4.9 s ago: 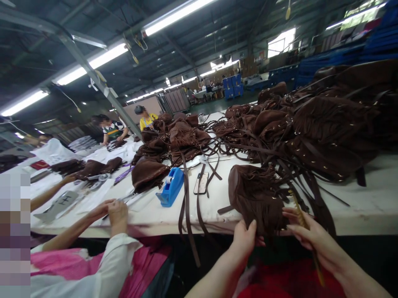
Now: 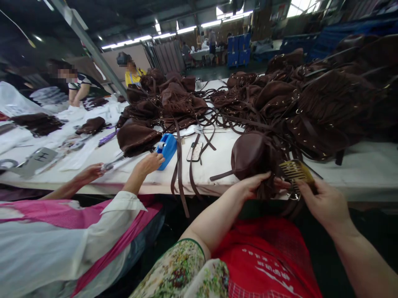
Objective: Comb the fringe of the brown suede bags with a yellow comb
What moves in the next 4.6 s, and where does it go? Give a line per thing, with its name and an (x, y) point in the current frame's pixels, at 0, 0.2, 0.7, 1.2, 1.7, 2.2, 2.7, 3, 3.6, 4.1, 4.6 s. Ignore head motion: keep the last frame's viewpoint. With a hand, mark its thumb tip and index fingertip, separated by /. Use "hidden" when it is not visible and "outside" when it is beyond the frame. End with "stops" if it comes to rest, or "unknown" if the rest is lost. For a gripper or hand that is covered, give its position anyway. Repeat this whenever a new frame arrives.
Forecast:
yellow comb: (297, 171) (278, 168) (258, 202) (289, 173) (257, 182) (253, 207) (259, 179) (252, 190) (249, 219) (262, 177) (257, 195)
brown suede fringed bag: (257, 160) (252, 165) (252, 164) (253, 163) (248, 166) stops
left hand: (269, 173)/(282, 181) (261, 170)/(279, 177) unknown
right hand: (298, 182)/(301, 187) (279, 176)/(285, 183) (256, 208)/(261, 216) (289, 183)/(290, 188) (258, 187)/(268, 192) (248, 214)/(258, 222) (259, 185)/(269, 190) (252, 197)/(261, 202) (249, 225)/(257, 228) (262, 183)/(271, 188) (254, 200)/(260, 204)

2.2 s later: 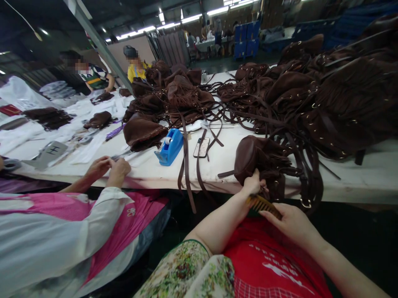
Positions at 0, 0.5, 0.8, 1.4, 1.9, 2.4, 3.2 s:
yellow comb: (264, 206) (271, 178) (263, 189) (261, 220) (273, 175) (268, 194) (277, 181)
right hand: (259, 213)/(269, 221) (272, 184)/(282, 190) (263, 196)/(272, 201) (263, 225)/(270, 228) (273, 182)/(283, 187) (264, 199)/(271, 204) (276, 189)/(281, 194)

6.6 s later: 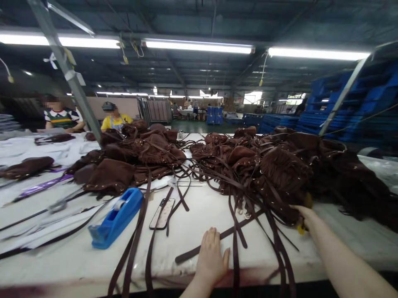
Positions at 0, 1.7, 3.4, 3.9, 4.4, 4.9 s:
yellow comb: (304, 214) (270, 212) (236, 250) outside (228, 224) (217, 255)
brown suede fringed bag: (287, 203) (233, 282) hidden (210, 276) (212, 268) (214, 260)
left hand: (226, 250)/(219, 234) (211, 241)/(210, 236) unknown
right hand: (289, 202)/(298, 208) (272, 223)/(273, 222) (238, 270)/(241, 267) outside (231, 236)/(238, 242) (214, 266)/(218, 272)

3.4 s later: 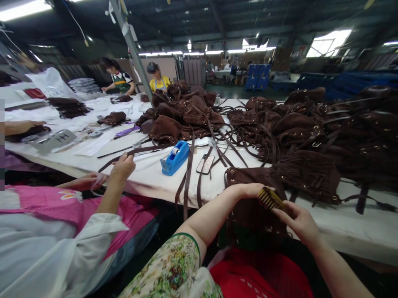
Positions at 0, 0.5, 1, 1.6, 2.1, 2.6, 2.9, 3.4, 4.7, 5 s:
yellow comb: (272, 200) (265, 224) (267, 182) (254, 199) (274, 187) (265, 200) (258, 229) (279, 204) (268, 205) (266, 194)
brown suede fringed bag: hidden (261, 201) (260, 200) (260, 198) (255, 201) (266, 206) (269, 211) (265, 208) (275, 212) (278, 215)
right hand: (274, 212)/(274, 212) (265, 229)/(275, 231) (269, 190)/(274, 197) (252, 204)/(252, 210) (273, 191)/(272, 199) (265, 207)/(274, 214) (259, 237)/(266, 242) (277, 209)/(273, 213) (267, 210)/(263, 216) (267, 198)/(266, 202)

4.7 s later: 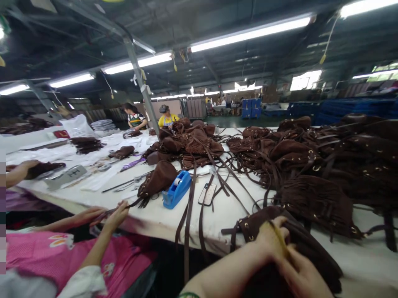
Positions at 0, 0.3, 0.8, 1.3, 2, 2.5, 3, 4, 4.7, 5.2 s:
yellow comb: (277, 239) (275, 225) (276, 248) (279, 263) (280, 260) (280, 233) (279, 236) (274, 250) (285, 229) (283, 226)
brown suede fringed bag: (289, 248) (292, 253) (293, 250) (295, 250) (294, 249) (284, 246) (287, 247) (290, 250) (289, 247) (286, 238)
left hand: (294, 252)/(294, 247) (253, 239)/(254, 227) (256, 227)/(262, 222) (256, 223)/(262, 219) (256, 223)/(261, 219) (268, 242)/(257, 240) (268, 267)/(258, 271) (273, 219)/(273, 232) (273, 225)/(275, 238) (269, 236)/(270, 235)
right hand: (276, 246)/(275, 254) (275, 231)/(277, 236) (280, 259)/(293, 268) (278, 273)/(286, 285) (283, 267)/(297, 273) (280, 241)/(283, 248) (278, 244)/(280, 248) (276, 251)/(289, 269) (283, 233)/(288, 250) unknown

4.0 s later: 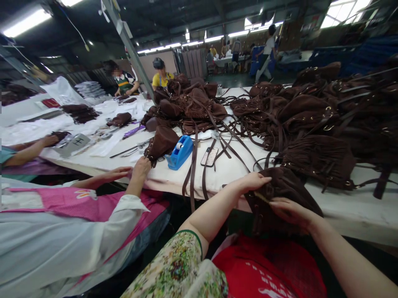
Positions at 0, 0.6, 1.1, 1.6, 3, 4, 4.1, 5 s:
yellow comb: (267, 200) (280, 185) (279, 182) (278, 179) (269, 190) (289, 185) (289, 188) (277, 226)
brown suede fringed bag: (282, 200) (281, 198) (279, 192) hidden hidden (275, 198) (277, 199) (284, 199)
left hand: (271, 177)/(269, 187) (269, 182)/(270, 192) (264, 190)/(265, 190) unknown
right hand: (269, 201)/(278, 213) (279, 187)/(280, 200) unknown

